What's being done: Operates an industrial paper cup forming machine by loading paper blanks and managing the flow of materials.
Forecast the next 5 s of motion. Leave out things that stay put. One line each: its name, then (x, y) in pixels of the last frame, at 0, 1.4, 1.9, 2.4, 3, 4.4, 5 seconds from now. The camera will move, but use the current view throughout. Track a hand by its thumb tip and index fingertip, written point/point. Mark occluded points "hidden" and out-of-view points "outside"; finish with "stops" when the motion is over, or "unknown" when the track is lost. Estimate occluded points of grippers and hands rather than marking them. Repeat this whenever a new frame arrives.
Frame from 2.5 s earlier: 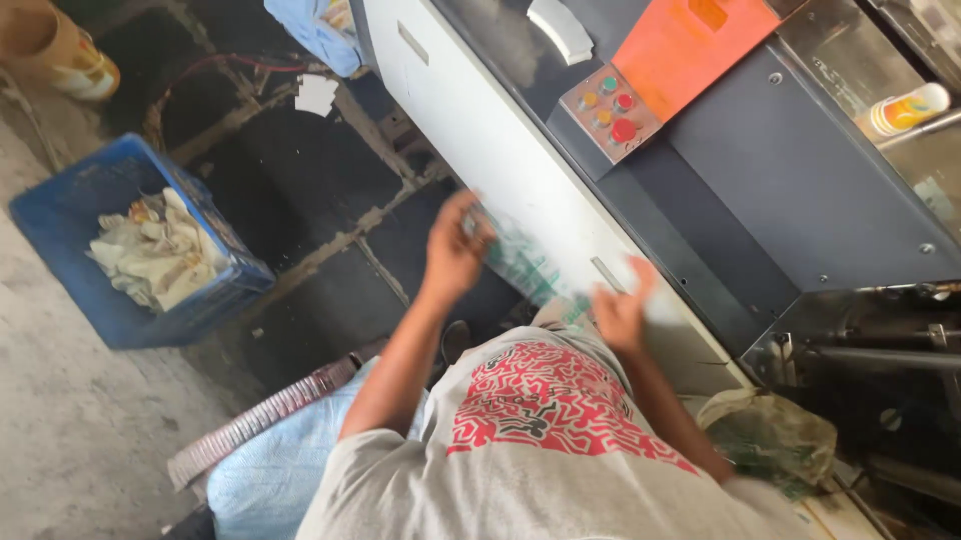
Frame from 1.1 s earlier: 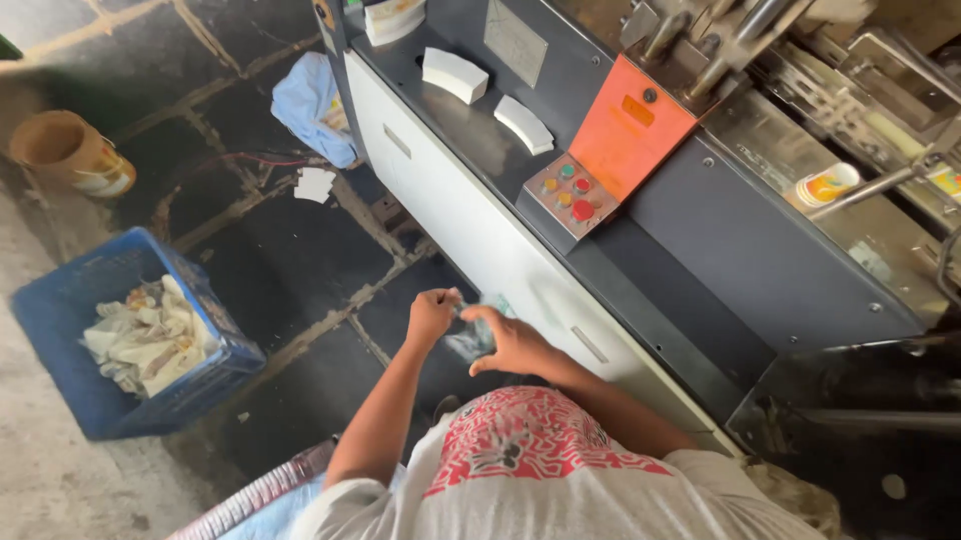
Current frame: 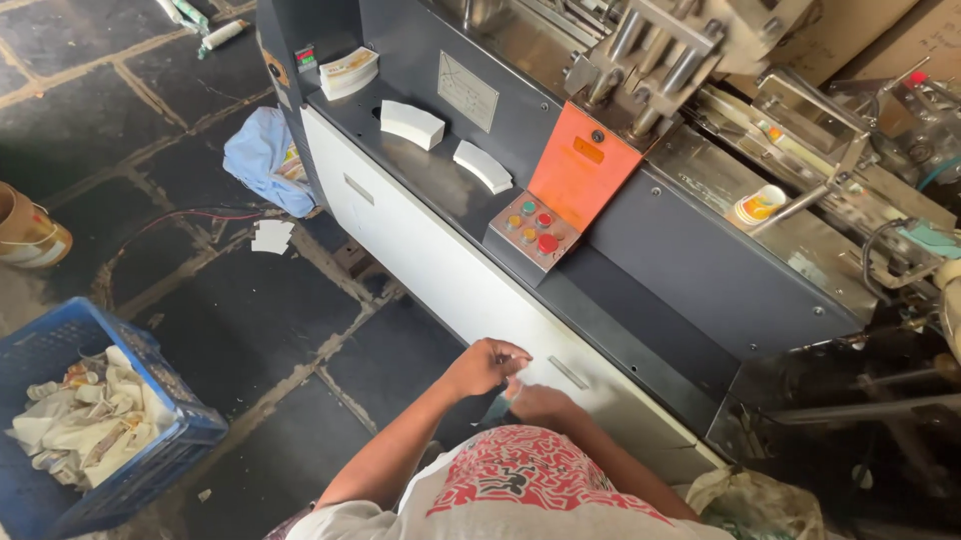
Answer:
clear plastic sleeve with green print: (505, 393) (525, 360) (520, 358) (507, 360) (498, 345) (440, 292) (393, 246)
long stack of nested paper cups: hidden hidden hidden hidden (571, 300) hidden (392, 250)
left hand: (522, 361)/(527, 356) (519, 358)/(526, 334) (520, 360)/(519, 331) (514, 333)/(507, 308) (525, 367)/(515, 323) (424, 298)/(402, 294) (378, 220)/(383, 196)

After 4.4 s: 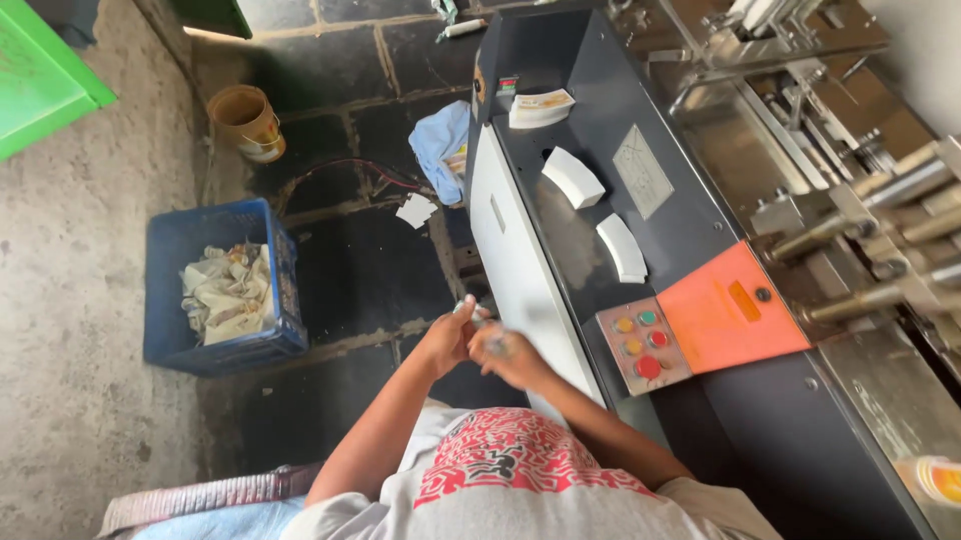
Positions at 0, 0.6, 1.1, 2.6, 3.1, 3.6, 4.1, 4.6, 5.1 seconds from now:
clear plastic sleeve with green print: (488, 330) (462, 269) (450, 244) outside hidden hidden hidden hidden hidden
long stack of nested paper cups: hidden (460, 272) (444, 251) outside hidden hidden hidden hidden hidden
thick stack of curved white paper blanks: (572, 177) (572, 177) (572, 177) (572, 177) (593, 172) (607, 123) (607, 123) (607, 123) (607, 150)
small bundle of curved white paper blanks: hidden hidden hidden hidden hidden (712, 124) (719, 131) (650, 206) (666, 182)
left hand: (472, 327)/(453, 314) (458, 239)/(472, 219) (467, 267)/(466, 257) (558, 167)/(594, 128) (573, 174)/(587, 171) (680, 129)/(712, 113) (703, 123)/(733, 110) (639, 197)/(652, 187) (577, 165)/(612, 148)
right hand: (483, 343)/(480, 343) (488, 229)/(486, 225) (463, 269)/(477, 261) (556, 203)/(570, 191) (585, 178)/(594, 168) (692, 141)/(732, 107) (708, 165)/(735, 135) (642, 207)/(671, 208) (584, 168)/(607, 153)

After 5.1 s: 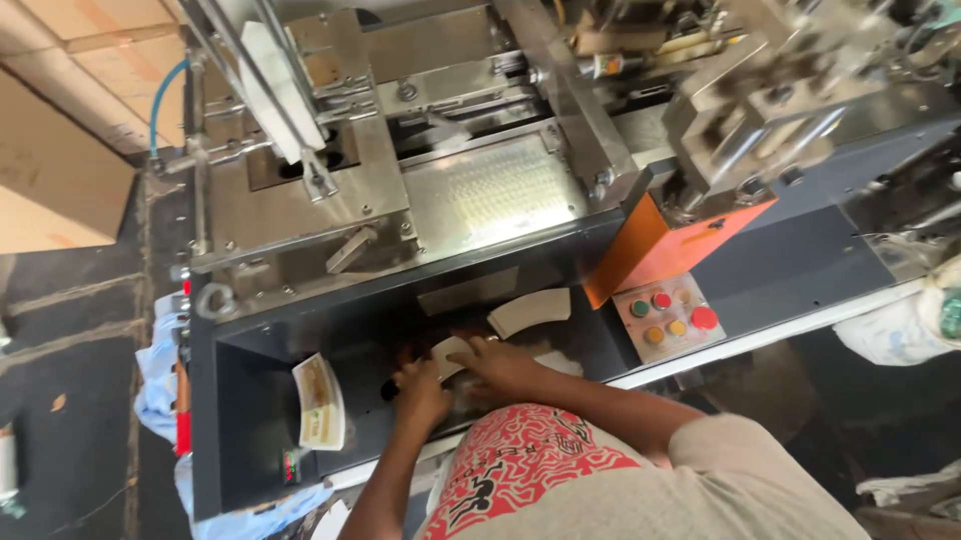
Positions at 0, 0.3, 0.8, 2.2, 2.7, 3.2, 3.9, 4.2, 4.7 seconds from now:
thick stack of curved white paper blanks: (449, 357) (444, 376) hidden (436, 369) (436, 369) (436, 369) (459, 359) (459, 360) (464, 371)
small bundle of curved white paper blanks: (528, 305) (524, 296) (517, 277) hidden hidden hidden hidden hidden (522, 263)
left hand: (447, 389)/(427, 343) (447, 386)/(443, 368) (505, 309)/(497, 263) (535, 309)/(529, 294) unknown
right hand: (474, 390)/(453, 358) (461, 368)/(450, 360) (544, 295)/(515, 255) (562, 338)/(574, 304) (571, 351)/(569, 344) (574, 353)/(573, 346) (472, 373)/(459, 356) (473, 374)/(460, 371) (540, 288)/(514, 243)

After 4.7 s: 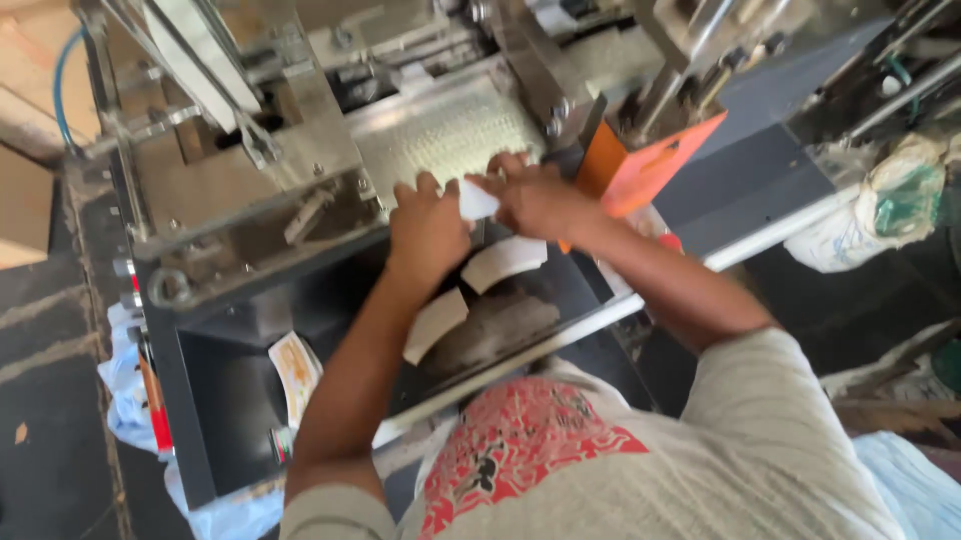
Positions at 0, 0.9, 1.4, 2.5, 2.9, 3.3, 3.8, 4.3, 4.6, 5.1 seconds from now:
thick stack of curved white paper blanks: (435, 324) (435, 324) (435, 324) (435, 324) (435, 324) (435, 324) (457, 298) (456, 320) (460, 309) (455, 305)
small bundle of curved white paper blanks: (476, 198) (474, 203) (509, 283) hidden hidden hidden hidden hidden hidden (479, 181)
left hand: (473, 224)/(460, 178) (464, 230)/(449, 187) (504, 287)/(495, 269) outside outside unknown
right hand: (498, 223)/(465, 178) (498, 215)/(473, 178) (539, 301)/(525, 252) (549, 306)/(546, 289) unknown

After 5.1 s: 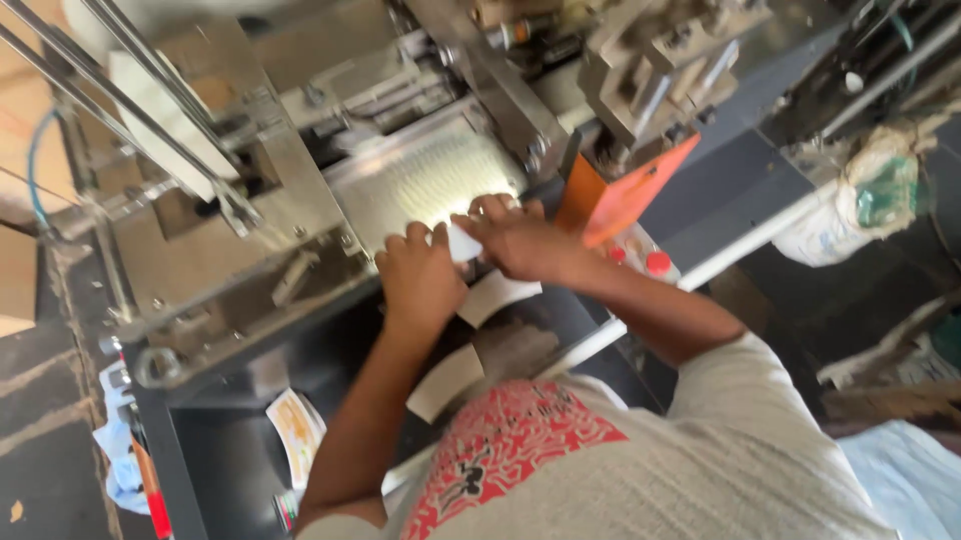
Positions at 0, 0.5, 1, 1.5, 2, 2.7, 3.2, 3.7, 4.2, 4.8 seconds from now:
thick stack of curved white paper blanks: (444, 382) (444, 382) (444, 382) (462, 431) (441, 365) (470, 371) hidden hidden hidden hidden
stack of curved white paper blanks: (497, 295) (497, 295) (497, 295) (497, 295) (497, 295) (494, 299) (492, 301) (501, 319) (458, 348) (467, 368)
small bundle of curved white paper blanks: (463, 241) (465, 279) (482, 298) hidden hidden hidden hidden hidden hidden hidden
left hand: (462, 269)/(440, 230) (462, 295)/(462, 256) (470, 313)/(445, 291) (473, 438)/(450, 395) (461, 316)/(447, 285) (498, 337)/(478, 303) (487, 308)/(449, 285) (484, 341)/(477, 325) (466, 382)/(420, 326) (486, 404)/(429, 332)
right hand: (488, 261)/(458, 217) (503, 282)/(479, 255) (494, 293)/(505, 269) (495, 429)/(474, 408) (502, 303)/(466, 268) (531, 332)/(504, 305) (508, 296)/(507, 272) (505, 300)/(518, 284) (485, 367)/(467, 307) (488, 393)/(465, 328)

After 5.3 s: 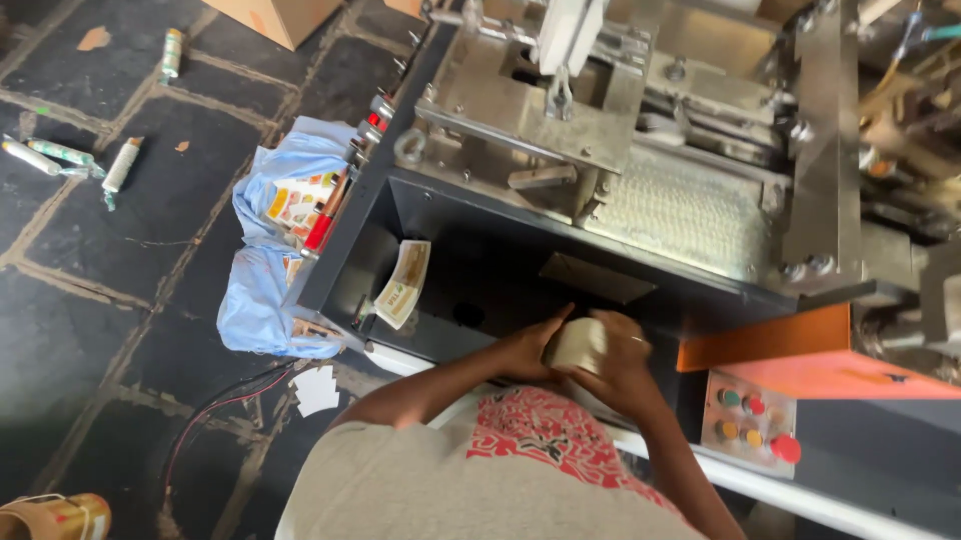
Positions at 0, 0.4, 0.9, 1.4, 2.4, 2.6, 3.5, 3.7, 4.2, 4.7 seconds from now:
left hand: (563, 386)/(567, 302) (540, 372)/(565, 302) unknown
right hand: (565, 370)/(593, 307) (571, 381)/(608, 319) (587, 374)/(621, 344) (588, 369)/(607, 352) outside/(691, 532) outside outside outside (903, 511)/(881, 511) outside

